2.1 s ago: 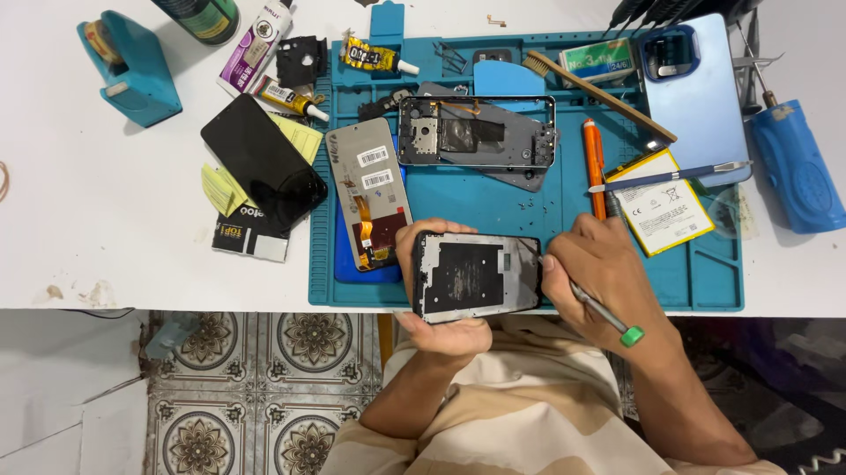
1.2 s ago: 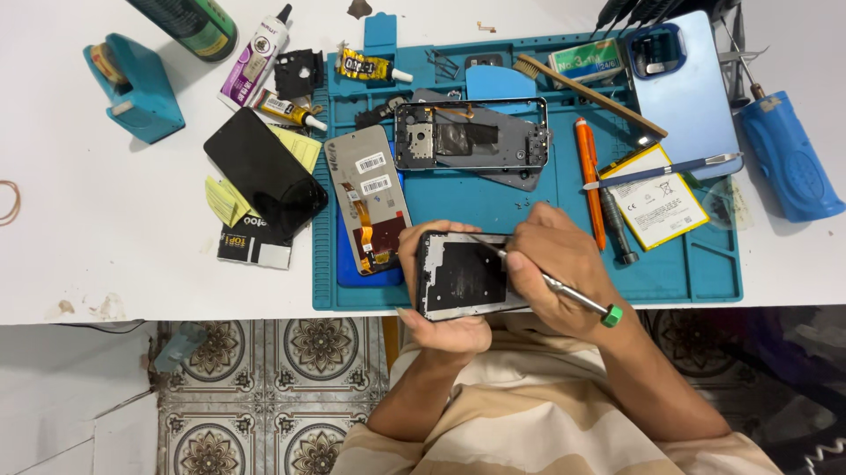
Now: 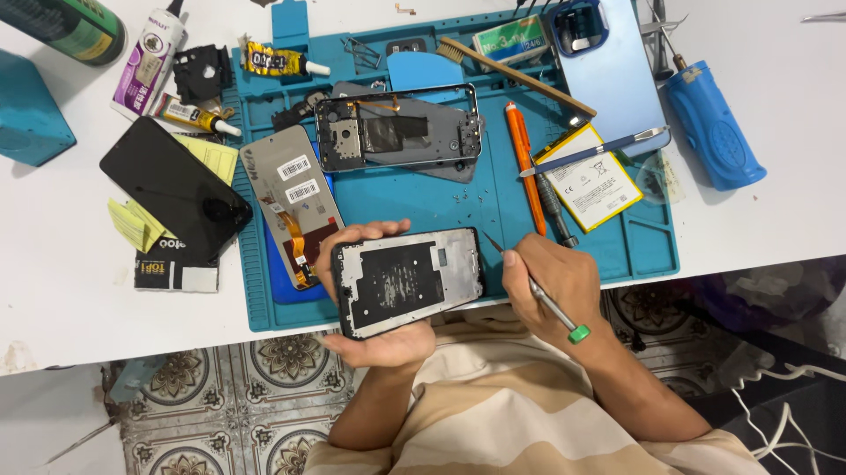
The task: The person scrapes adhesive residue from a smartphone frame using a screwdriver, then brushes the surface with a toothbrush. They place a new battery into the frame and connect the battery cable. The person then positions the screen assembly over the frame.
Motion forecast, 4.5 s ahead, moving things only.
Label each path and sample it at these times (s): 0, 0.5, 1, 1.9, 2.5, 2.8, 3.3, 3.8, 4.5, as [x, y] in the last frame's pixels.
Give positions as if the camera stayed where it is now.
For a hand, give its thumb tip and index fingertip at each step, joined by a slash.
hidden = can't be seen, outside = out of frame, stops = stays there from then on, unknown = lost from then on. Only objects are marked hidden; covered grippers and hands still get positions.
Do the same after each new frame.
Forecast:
black and silver smartphone frame: [407, 281] [505, 268] [550, 255] [646, 217] [680, 189] [692, 164] [701, 150] [701, 163] [787, 159]
silver screwdriver with green cap: [543, 296] [655, 271] [666, 290] [741, 223] [776, 209] [794, 185] [796, 153] [787, 163] [841, 148]
left hand: [330, 356]/[369, 250] [417, 374]/[420, 243] [471, 311]/[481, 194] [679, 331]/[568, 197] [727, 288]/[611, 156] [745, 248]/[626, 138] [760, 236]/[650, 129] [761, 255]/[644, 144] outside/[715, 133]
right hand: [510, 259]/[526, 279] [618, 249]/[632, 245] [629, 268]/[639, 257] [693, 212]/[696, 193] [719, 191]/[721, 179] [737, 167]/[742, 157] [738, 139]/[741, 120] [734, 150]/[735, 133] [795, 135]/[780, 117]

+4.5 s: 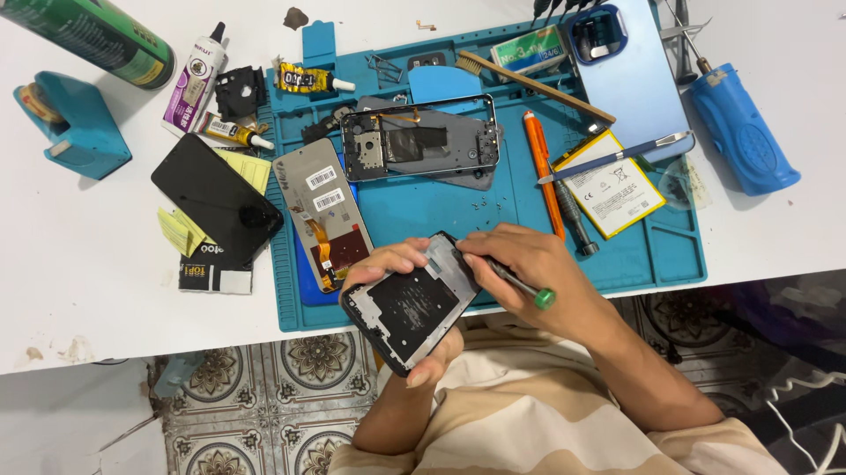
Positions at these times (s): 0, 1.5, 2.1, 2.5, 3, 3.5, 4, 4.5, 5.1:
black and silver smartphone frame: [412, 302] [494, 260] [512, 249] [515, 248] [521, 227] [527, 227] [539, 241] [558, 232] [549, 201]
silver screwdriver with green cap: [509, 277] [591, 233] [605, 228] [607, 216] [613, 180] [613, 185] [625, 211] [617, 203] [639, 255]
left hand: [418, 392]/[374, 271] [497, 338]/[447, 222] [515, 325]/[462, 214] [514, 327]/[460, 216] [506, 305]/[487, 193] [534, 293]/[503, 190] [555, 282]/[501, 195] [553, 295]/[511, 185] [510, 218]/[513, 180]
right hand: [469, 265]/[464, 246] [543, 214]/[533, 208] [560, 208]/[549, 203] [561, 192]/[555, 194] [567, 149]/[561, 173] [564, 160]/[569, 184] [576, 174]/[614, 200] [570, 169]/[605, 183] [592, 203]/[621, 204]

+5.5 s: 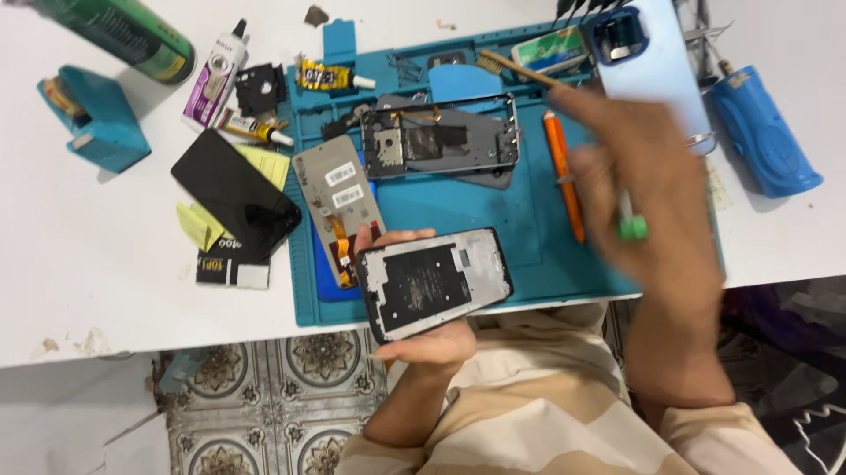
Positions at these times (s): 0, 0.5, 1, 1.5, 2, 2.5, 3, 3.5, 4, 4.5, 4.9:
black and silver smartphone frame: [434, 284] [437, 288] [450, 282] [470, 266] [479, 264] [489, 261] [492, 264] [499, 264] [465, 280] [467, 285] [460, 287]
silver screwdriver with green cap: [627, 210] [612, 119] [563, 335] [569, 307] [611, 316] [669, 366] [682, 385] [690, 365] [628, 357] [580, 343] [573, 355]
bamboo toothbrush: [545, 79] [589, 71] [471, 281] [515, 251] [551, 257] [593, 270] [610, 286] [606, 273] [552, 310] [511, 352] [509, 351]
left hand: [373, 357]/[370, 232] [381, 362]/[375, 240] [404, 357]/[393, 245] [420, 335]/[402, 232] [433, 337]/[414, 233] [442, 332]/[417, 224] [471, 329]/[425, 226] [469, 330]/[428, 227] [422, 348]/[405, 251] [413, 384]/[406, 270] [400, 376]/[405, 273]
right hand: [573, 151]/[568, 106] [627, 113]/[628, 101] [536, 302]/[519, 263] [580, 315]/[541, 240] [614, 325]/[576, 254] [659, 345]/[620, 275] [683, 359]/[644, 293] [654, 311]/[642, 274] [593, 335]/[591, 329] [547, 337]/[560, 358] [533, 351]/[555, 367]

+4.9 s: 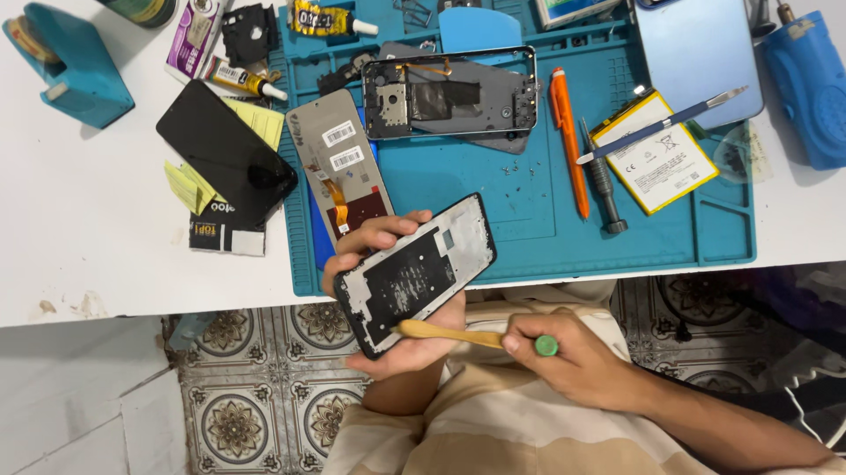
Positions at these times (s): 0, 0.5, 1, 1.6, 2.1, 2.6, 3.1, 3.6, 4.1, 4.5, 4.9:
black and silver smartphone frame: [415, 274] [403, 284] [409, 291] [406, 295] [419, 282] [427, 276] [435, 254] [420, 239] [425, 240] [420, 239] [408, 252]
silver screwdriver with green cap: [546, 344] [626, 337] [638, 335] [652, 322] [548, 353] [545, 307] [553, 317] [608, 299] [535, 341] [581, 319] [621, 302]
bamboo toothbrush: [478, 338] [562, 286] [568, 290] [565, 282] [457, 335] [439, 281] [451, 307] [525, 283] [457, 320] [501, 298] [544, 285]
left hand: [343, 371]/[353, 258] [330, 378]/[337, 261] [339, 394]/[340, 271] [339, 388]/[341, 271] [332, 377]/[355, 259] [337, 348]/[361, 236] [311, 298]/[363, 203] [327, 283]/[348, 199] [334, 287]/[351, 206] [331, 278]/[352, 199] [315, 307]/[328, 220]
right hand: [504, 339]/[527, 355] [593, 307]/[618, 328] [602, 314]/[622, 316] [595, 303]/[623, 315] [500, 339]/[552, 327] [488, 288]/[535, 291] [492, 312]/[537, 310] [550, 289]/[601, 300] [496, 331]/[540, 338] [524, 305]/[581, 315] [564, 297]/[623, 313]

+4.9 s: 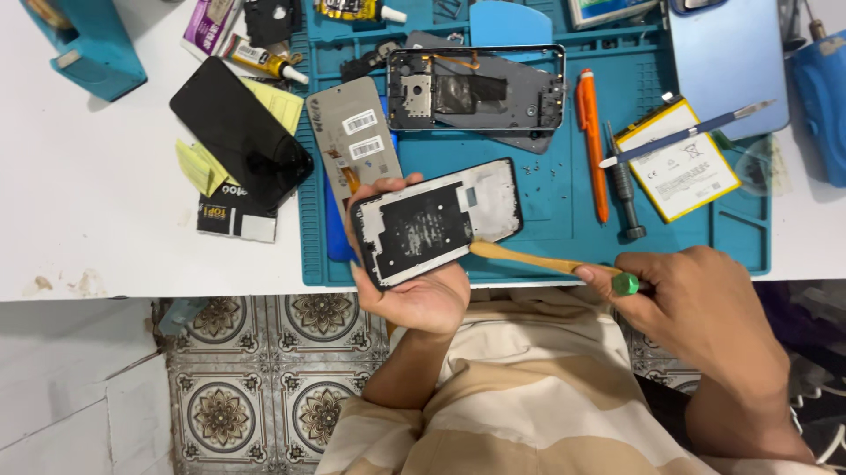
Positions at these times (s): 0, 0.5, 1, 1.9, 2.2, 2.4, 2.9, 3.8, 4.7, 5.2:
black and silver smartphone frame: [438, 222] [429, 236] [354, 260] [319, 252] [322, 251] [326, 251] [333, 254] [462, 246] [488, 214] [492, 246]
silver screwdriver with green cap: [629, 284] [633, 265] [652, 261] [654, 286] [647, 303] [651, 305] [631, 311] [749, 302] [824, 169] [663, 299]
bamboo toothbrush: [556, 265] [571, 228] [586, 203] [573, 208] [571, 229] [589, 221] [552, 231] [641, 202] [790, 91] [813, 98]
left hand: [348, 267]/[364, 187] [346, 306]/[353, 215] [341, 400]/[261, 294] [277, 367]/[218, 261] [270, 367]/[225, 259] [275, 367]/[230, 257] [280, 366]/[240, 257] [398, 380]/[355, 221] [432, 313]/[389, 184] [418, 361]/[395, 204]
right hand: [576, 277]/[629, 294] [601, 247]/[643, 275] [614, 235]/[654, 239] [604, 241]/[613, 204] [601, 260]/[607, 226] [616, 256]/[625, 222] [589, 265]/[589, 233] [697, 237]/[710, 205] [802, 150]/outside [631, 258]/[625, 235]

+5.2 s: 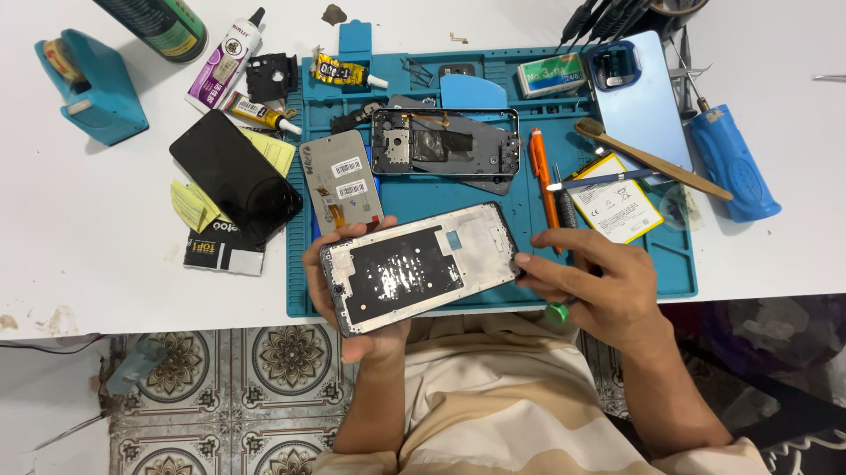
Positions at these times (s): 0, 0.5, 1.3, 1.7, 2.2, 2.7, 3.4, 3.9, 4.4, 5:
black and silver smartphone frame: [419, 268] [451, 235] [456, 236] [442, 257] [413, 258] [425, 216] [421, 259] [421, 255] stops
silver screwdriver with green cap: [559, 309] [602, 267] [597, 253] [585, 335] [549, 332] [608, 298] [538, 292] [529, 289] [531, 279] [526, 269]
left hand: [351, 361]/[340, 236] [386, 256]/[363, 231] [397, 265]/[376, 241] [407, 271]/[381, 244] [381, 314]/[391, 207] [432, 265]/[402, 191] [434, 327]/[388, 207] [454, 322]/[397, 203] [456, 329]/[405, 199] [457, 326]/[405, 199]
right hand: [536, 278]/[524, 257] [553, 242]/[556, 241] [562, 237]/[561, 239] [534, 304]/[543, 285] [507, 305]/[506, 287] [565, 280]/[529, 258] [512, 277]/[505, 264] [499, 268]/[493, 254] [503, 253]/[489, 248] [499, 244]/[485, 242]

